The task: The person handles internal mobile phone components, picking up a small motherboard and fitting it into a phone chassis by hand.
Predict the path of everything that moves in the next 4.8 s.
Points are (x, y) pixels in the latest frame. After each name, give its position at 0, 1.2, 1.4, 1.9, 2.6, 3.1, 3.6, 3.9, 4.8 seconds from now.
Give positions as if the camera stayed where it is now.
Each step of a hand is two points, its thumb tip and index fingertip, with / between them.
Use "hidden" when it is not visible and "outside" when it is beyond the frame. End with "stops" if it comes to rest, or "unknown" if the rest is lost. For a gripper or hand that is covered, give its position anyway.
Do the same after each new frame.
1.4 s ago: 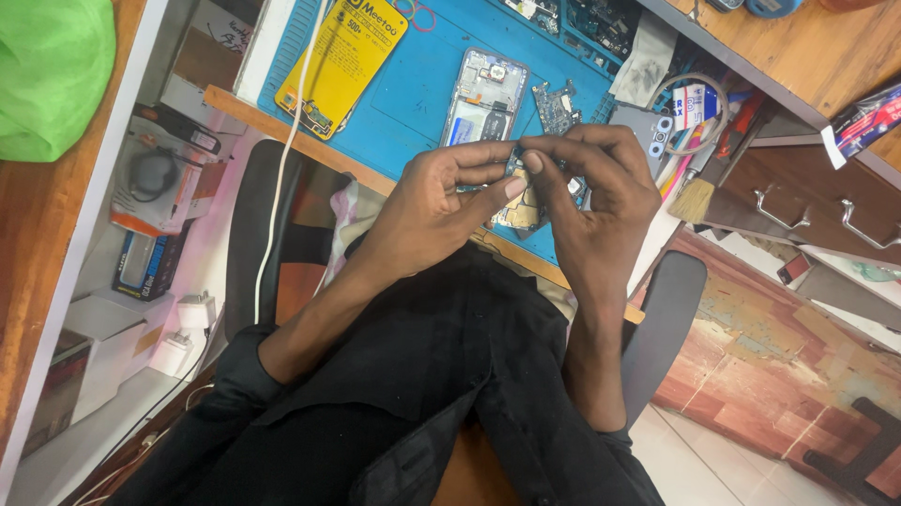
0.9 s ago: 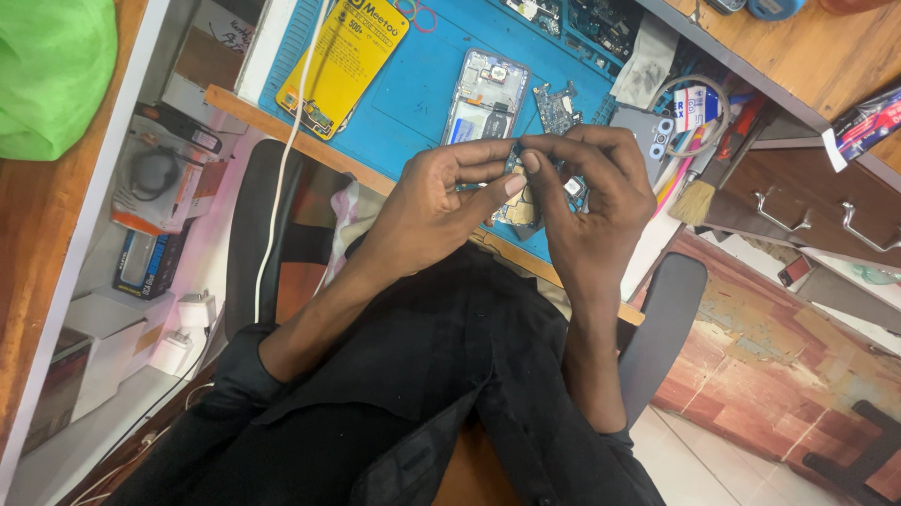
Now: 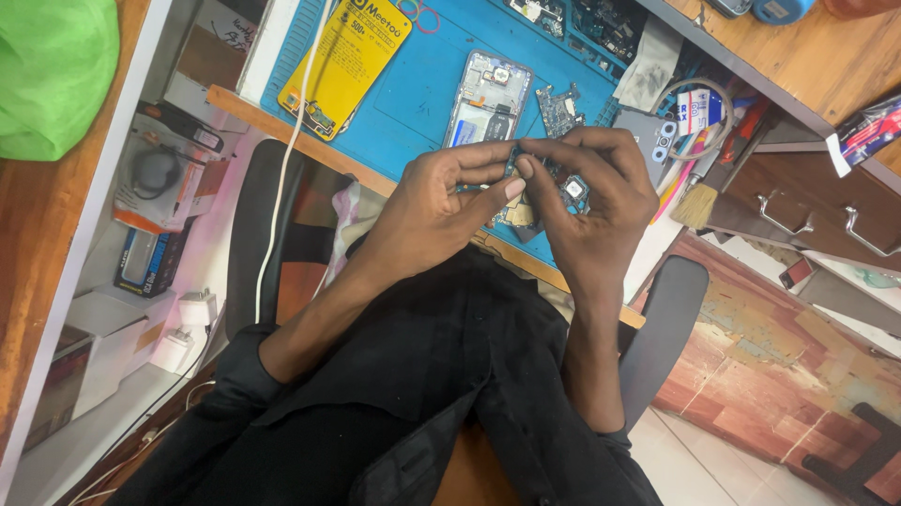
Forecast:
small phone motherboard with gold shields: (515, 207) (512, 206) (515, 206) (494, 193) (493, 194) (491, 195) (490, 195) (518, 182) (515, 174)
left hand: (519, 185)/(522, 144) (510, 185)/(521, 151) (517, 184)/(528, 153) (518, 186)/(523, 153) (521, 186)/(530, 152) (522, 187)/(530, 153) (518, 188)/(530, 146) (522, 180)/(537, 143) (523, 189)/(534, 127)
right hand: (523, 162)/(537, 136) (527, 167)/(532, 148) (528, 167)/(534, 149) (530, 167)/(539, 154) (533, 168)/(543, 158) (532, 170)/(544, 160) (530, 173)/(542, 163) (534, 172)/(553, 134) (537, 167)/(552, 155)

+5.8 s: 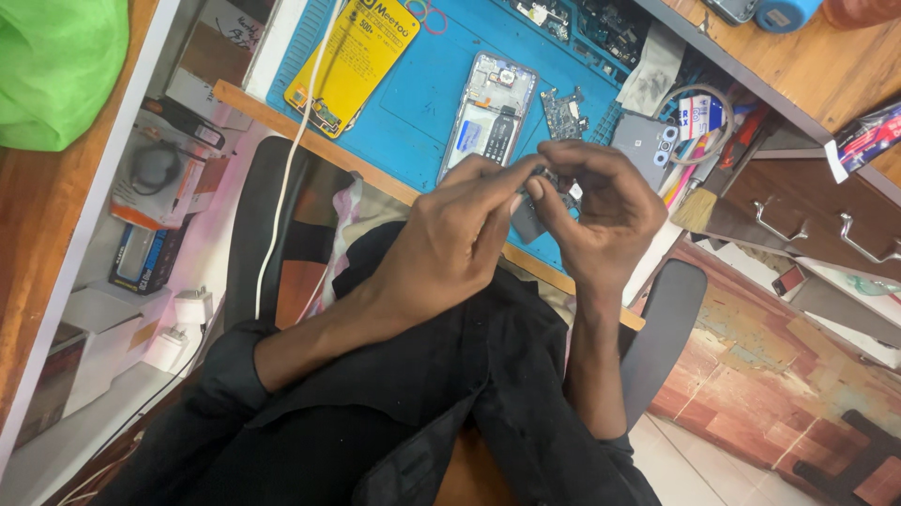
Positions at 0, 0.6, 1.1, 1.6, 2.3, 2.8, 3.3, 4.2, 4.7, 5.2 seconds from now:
small phone motherboard with gold shields: (541, 176) (475, 134) (511, 137) (512, 146) (520, 152) (517, 156) (517, 158) (520, 161) (530, 170) (532, 175)
left hand: (516, 200)/(534, 151) (468, 123)/(472, 82) (508, 171)/(501, 94) (518, 172)/(513, 97) (531, 177)/(513, 117) (534, 175)/(511, 123) (534, 179)/(511, 126) (532, 178)/(526, 126) (533, 184)/(539, 139) (536, 188)/(540, 144)
right hand: (533, 178)/(562, 145) (577, 188)/(586, 170) (549, 184)/(559, 179) (575, 164)/(580, 149) (561, 151)/(560, 133) (555, 151)/(553, 135) (551, 154)/(553, 136) (552, 159)/(556, 144) (560, 168)/(564, 150) (560, 168)/(560, 155)

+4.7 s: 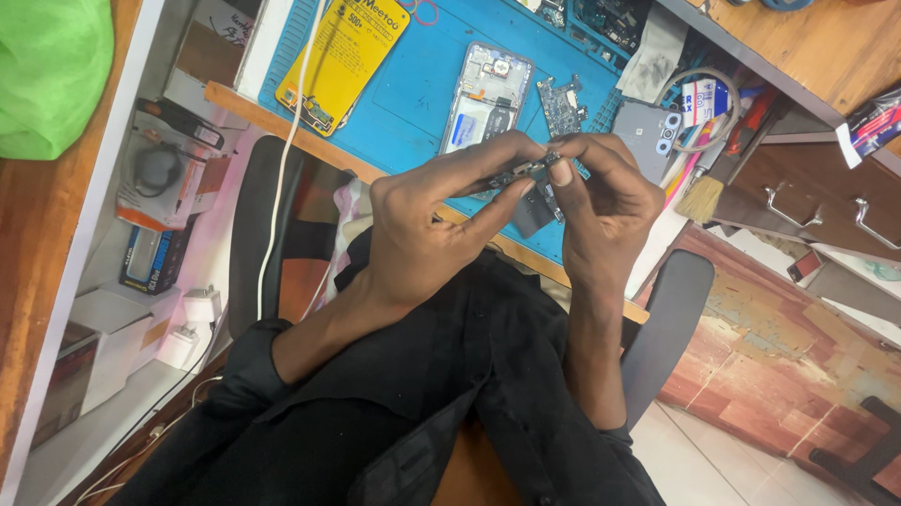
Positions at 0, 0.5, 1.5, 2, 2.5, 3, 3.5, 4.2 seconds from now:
small phone motherboard with gold shields: (522, 170) (523, 175) (525, 196) (514, 166) (461, 141) (457, 136) (481, 149) (546, 75)
left hand: (524, 184)/(528, 139) (527, 189)/(529, 144) (529, 204)/(536, 168) (513, 183)/(506, 110) (464, 123)/(460, 105) (457, 121)/(455, 93) (478, 128)/(474, 113) (500, 142)/(493, 84)
right hand: (553, 166)/(557, 148) (553, 166)/(554, 153) (559, 178)/(562, 167) (583, 154)/(581, 130) (597, 190)/(601, 173) (553, 189)/(562, 184) (505, 164)/(510, 147) (571, 83)/(575, 74)

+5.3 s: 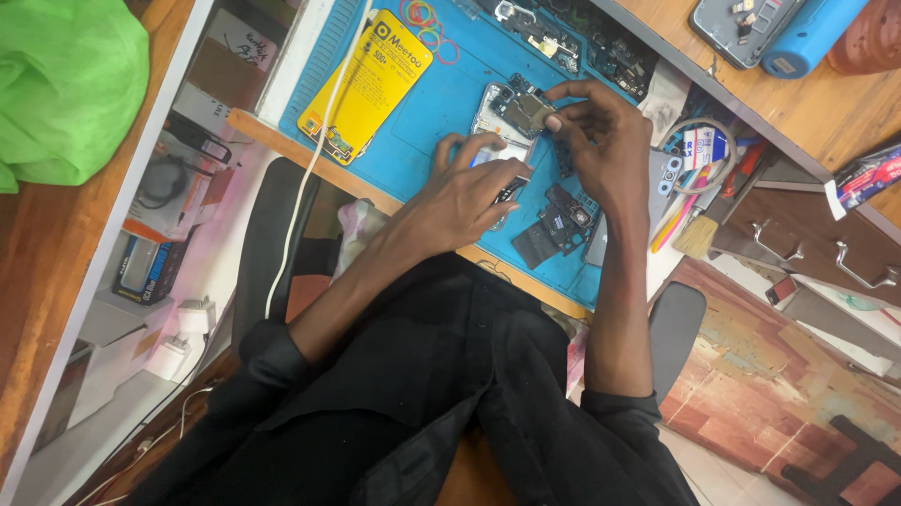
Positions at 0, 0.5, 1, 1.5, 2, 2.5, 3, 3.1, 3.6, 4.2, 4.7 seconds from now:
small phone motherboard with gold shields: (525, 108) (517, 115) (515, 115) (516, 125) (503, 148) (508, 136) (529, 108) (526, 111) (516, 118) (516, 115) (512, 112)
left hand: (515, 210)/(524, 175) (510, 206)/(517, 184) (508, 202)/(515, 178) (504, 202)/(510, 176) (501, 200)/(505, 185) (501, 198)/(504, 181) (499, 199)/(500, 180) (498, 200)/(499, 181) (503, 185)/(497, 174) (492, 171)/(488, 152) (488, 161)/(487, 113)
right hand: (549, 121)/(552, 94) (544, 121)/(543, 95) (538, 123)/(539, 96) (536, 130)/(544, 109) (525, 181)/(522, 157) (537, 151)/(541, 131) (557, 111)/(558, 91) (553, 110)/(553, 93) (543, 116)/(541, 101) (544, 111)/(541, 95) (538, 108)/(539, 90)

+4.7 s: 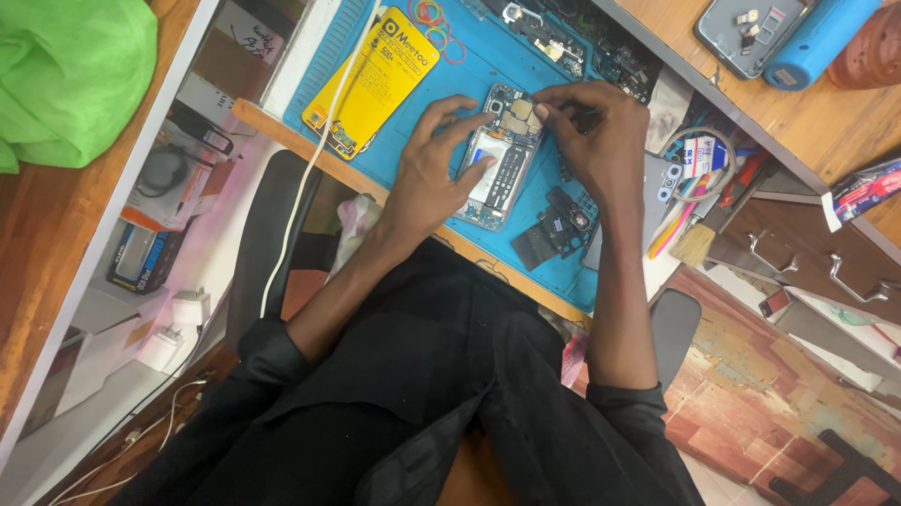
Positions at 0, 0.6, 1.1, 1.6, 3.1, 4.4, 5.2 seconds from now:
small phone motherboard with gold shields: (515, 114) (514, 116) (513, 124) (520, 134) (517, 146) stops
open phone chassis with battery: (498, 157) (497, 158) (495, 166) (503, 168) stops
left hand: (491, 162)/(491, 114) (500, 182)/(497, 129) (504, 172)/(484, 108) (515, 123)/(512, 93) (521, 136)/(517, 112) (518, 129)/(519, 107) (514, 133)/(516, 95)
right hand: (542, 110)/(543, 93) (528, 117)/(536, 91) (531, 109)/(534, 104) (530, 114)/(524, 112) (538, 140)/(537, 101) (533, 133)/(544, 133) (542, 141)/(535, 129)

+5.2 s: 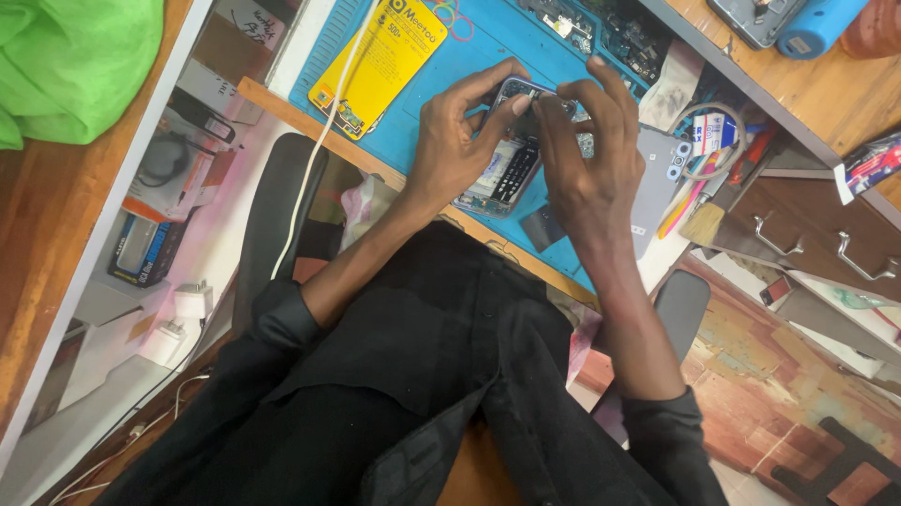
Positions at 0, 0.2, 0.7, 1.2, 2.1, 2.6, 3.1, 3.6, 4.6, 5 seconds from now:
small phone motherboard with gold shields: (524, 118) (520, 118) (527, 115) (523, 110) (526, 105) (515, 94) (514, 96) (516, 98) (557, 70) (557, 66)
open phone chassis with battery: (512, 148) (509, 148) (511, 147) (505, 144) (509, 147) (503, 139) (502, 139) (505, 141) (539, 116) (538, 112)
left hand: (522, 104)/(524, 65) (520, 103)/(521, 63) (521, 102)/(521, 70) (523, 89)/(517, 69) (525, 95)/(517, 78) (527, 114)/(500, 61) (537, 112)/(503, 59) (540, 115)/(507, 60) (532, 196)/(500, 59) (534, 189)/(503, 52)
right hand: (551, 113)/(544, 99) (547, 107)/(545, 97) (541, 98)/(543, 83) (538, 96)/(538, 76) (551, 110)/(548, 90) (529, 150)/(555, 93) (529, 176)/(559, 100) (524, 174)/(562, 101) (552, 167)/(588, 93) (546, 166)/(586, 93)

